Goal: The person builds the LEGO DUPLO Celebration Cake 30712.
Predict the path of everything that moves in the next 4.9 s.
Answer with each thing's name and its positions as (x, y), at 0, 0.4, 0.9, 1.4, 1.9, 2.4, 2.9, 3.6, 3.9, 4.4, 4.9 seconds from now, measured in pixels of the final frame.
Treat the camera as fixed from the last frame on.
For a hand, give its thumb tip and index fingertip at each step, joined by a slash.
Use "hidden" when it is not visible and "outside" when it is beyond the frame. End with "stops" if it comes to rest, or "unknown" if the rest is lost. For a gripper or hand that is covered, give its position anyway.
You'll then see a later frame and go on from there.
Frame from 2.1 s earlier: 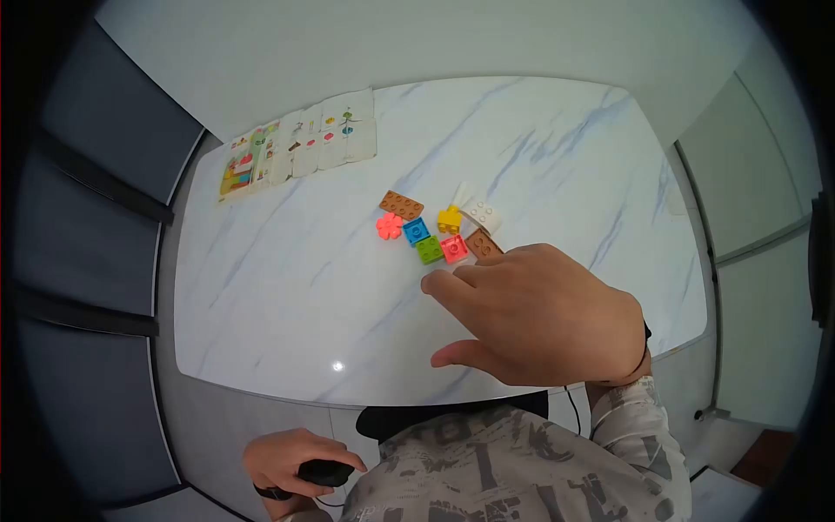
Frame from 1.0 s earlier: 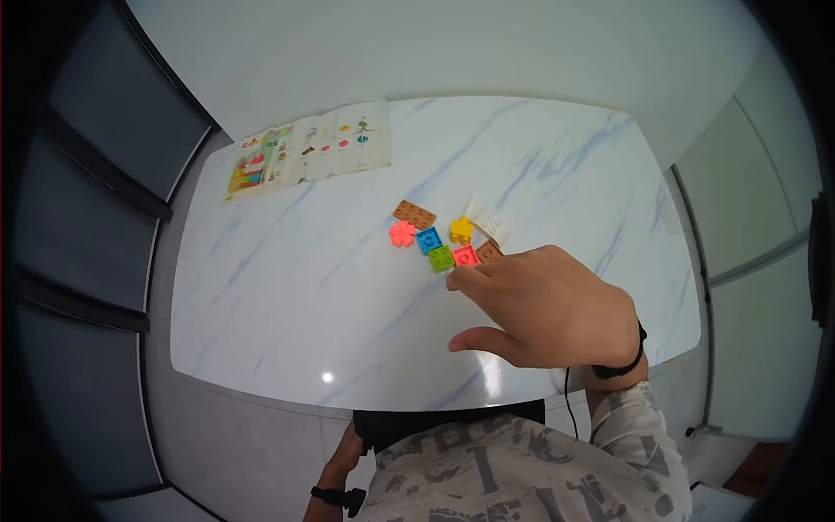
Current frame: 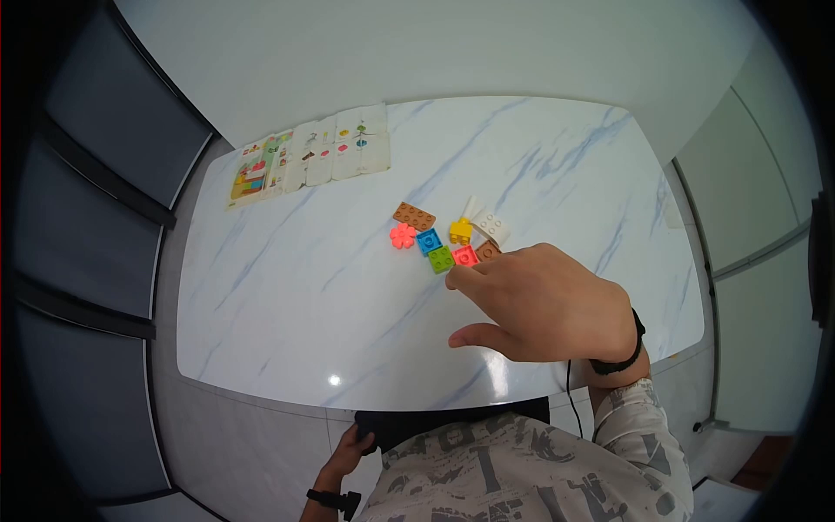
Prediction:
left hand: (375, 435)/(375, 422) (372, 441)/(376, 413) (377, 449)/(384, 416) (377, 446)/(376, 423) (379, 452)/(377, 419) (375, 436)/(375, 418) (371, 432)/(371, 416) (386, 424)/(383, 406) (397, 425)/(387, 405) (404, 420)/(400, 403) (405, 412)/(400, 396)
right hand: (461, 344)/(470, 290) (458, 342)/(466, 290) (460, 344)/(468, 291) (459, 340)/(465, 290) (461, 341)/(467, 291) (458, 340)/(466, 292) (455, 338)/(460, 290) (448, 335)/(458, 293) (448, 331)/(458, 292) (445, 329)/(457, 291) (442, 323)/(453, 287)

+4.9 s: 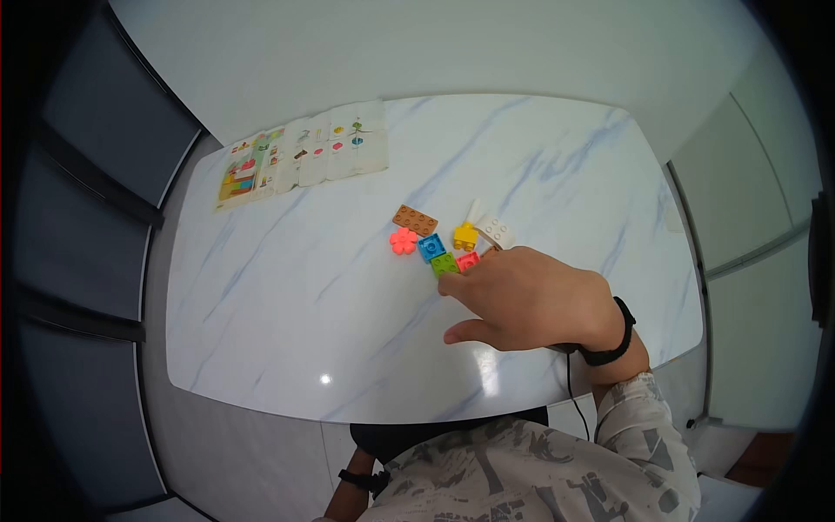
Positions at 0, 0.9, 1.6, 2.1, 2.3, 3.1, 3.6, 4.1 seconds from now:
left hand: (404, 419)/(399, 403) (376, 460)/(355, 434) (365, 427)/(358, 420) (369, 432)/(363, 423) (370, 455)/(360, 435) (387, 100)/(366, 113) (404, 122)/(389, 134) (403, 126)/(389, 136)
right hand: (453, 338)/(462, 299) (458, 343)/(465, 298) (458, 348)/(462, 302) (459, 348)/(463, 301) (461, 345)/(465, 298) (473, 106)/(498, 113) (475, 132)/(475, 131) (478, 138)/(481, 138)

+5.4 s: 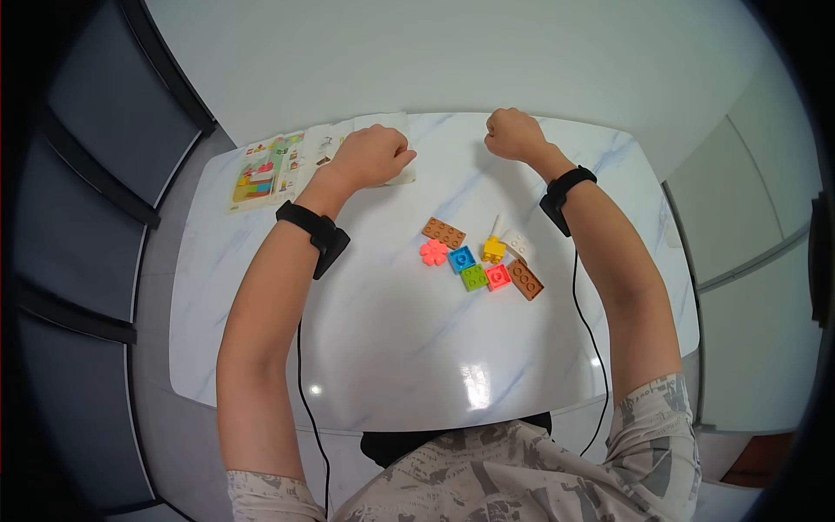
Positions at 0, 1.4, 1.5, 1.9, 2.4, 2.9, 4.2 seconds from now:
brown rectangular plate: (444, 232) (452, 236) (457, 238) hidden hidden hidden (461, 238)
brown rectangular plate: (524, 278) (528, 282) (532, 288) (531, 296) stops
left hand: (410, 155)/(393, 162) (464, 256)/(456, 206) (464, 264)/(460, 214) (471, 289)/(467, 228) (477, 296)/(472, 234) (468, 300)/(472, 238) (436, 284)/(449, 243)
right hand: (501, 139)/(503, 143) (492, 252)/(494, 201) (490, 265)/(487, 212) (492, 281)/(487, 223) (488, 293)/(487, 233) (504, 292)/(492, 231) (531, 260)/(526, 249)

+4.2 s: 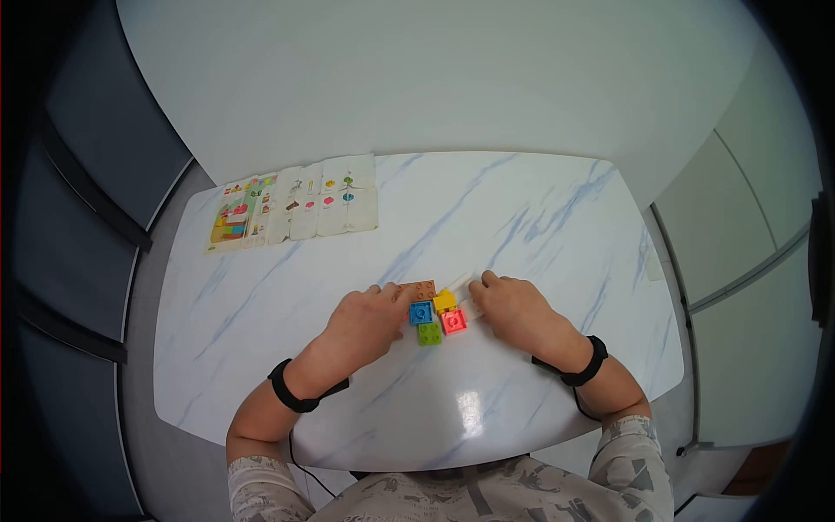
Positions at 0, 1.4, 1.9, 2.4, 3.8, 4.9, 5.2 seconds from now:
lime green square brick: (429, 334) (433, 344) (436, 351) (439, 355) (435, 358) (438, 315) (435, 319)
coral pink square brick: (453, 321) (447, 339) (450, 341) (453, 338) (448, 349) (468, 305) (468, 308)
left hand: (393, 335)/(405, 294) (426, 365)/(426, 323) (419, 353)/(423, 331) (419, 353)/(424, 333) (431, 371)/(430, 341) (433, 328)/(449, 291) (437, 331)/(451, 292)
right hand: (491, 309)/(485, 298) (457, 349)/(453, 327) (457, 349)/(454, 327) (458, 349)/(459, 325) (450, 354)/(457, 337) (463, 324)/(459, 290) (462, 330)/(460, 287)

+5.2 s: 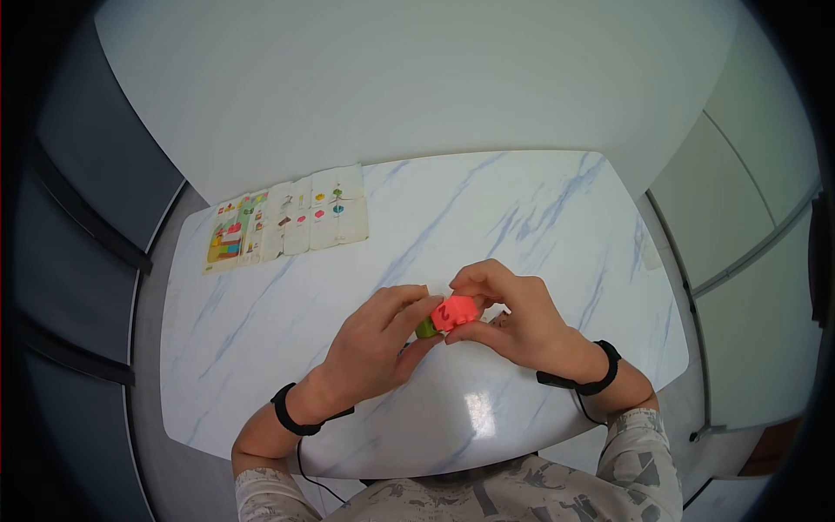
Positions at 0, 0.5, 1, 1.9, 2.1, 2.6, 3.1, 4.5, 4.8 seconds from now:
lime green square brick: (425, 326) (421, 325) (418, 318) (421, 326) (421, 323) (420, 327) (424, 340) (419, 342) hidden
coral pink square brick: (455, 313) (443, 312) (443, 319) (447, 323) (446, 322) (445, 324) (445, 339) (467, 323) (468, 323)
left hand: (428, 337)/(437, 298) (429, 337)/(430, 300) (426, 337)/(424, 294) (432, 344)/(431, 298) (433, 342)/(432, 298) (434, 346)/(430, 301) (431, 359)/(432, 319) (413, 350)/(420, 322) (414, 353)/(417, 343)
right hand: (451, 336)/(446, 293) (448, 332)/(438, 288) (446, 339)/(432, 293) (451, 344)/(435, 297) (452, 342)/(436, 296) (449, 347)/(434, 299) (451, 356)/(452, 328) (493, 324)/(482, 315) (493, 324)/(482, 317)

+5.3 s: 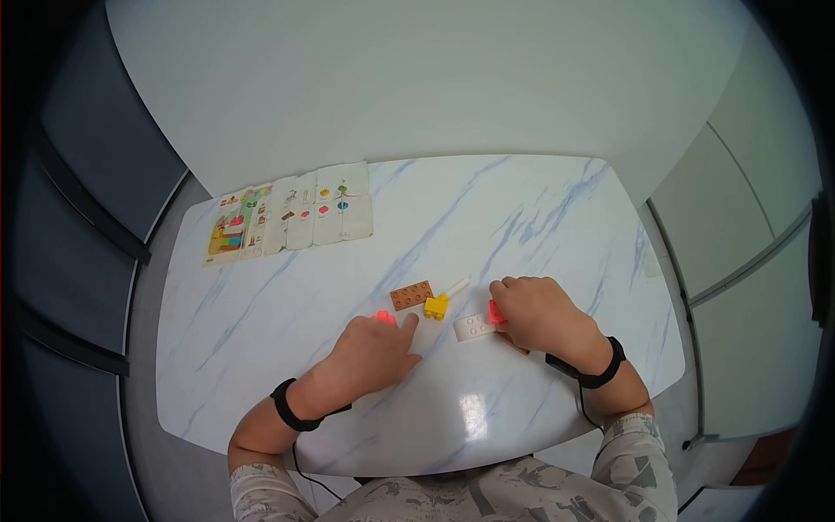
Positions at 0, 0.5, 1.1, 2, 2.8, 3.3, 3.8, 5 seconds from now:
lime green square brick: hidden hidden hidden (422, 361) (399, 343) (412, 350) (416, 338) (427, 347)
coral pink square brick: (496, 312) (499, 325) (497, 323) (457, 340) (502, 328) (485, 348) (486, 350) hidden
brown rectangular plate: hidden hidden hidden hidden (428, 335) (440, 334) (457, 344) (449, 342)
left hand: (415, 359)/(402, 331) (415, 369)/(385, 349) (416, 373)/(389, 354) (457, 371)/(441, 343) (434, 338)/(433, 319) (446, 351)/(439, 330) (453, 367)/(446, 318) (457, 372)/(442, 329)
right hand: (509, 322)/(508, 306) (512, 329)/(510, 315) (515, 327)/(509, 312) (460, 356)/(452, 320) (472, 337)/(469, 313) (449, 358)/(462, 342) (470, 349)/(473, 337) (472, 339)/(470, 333)

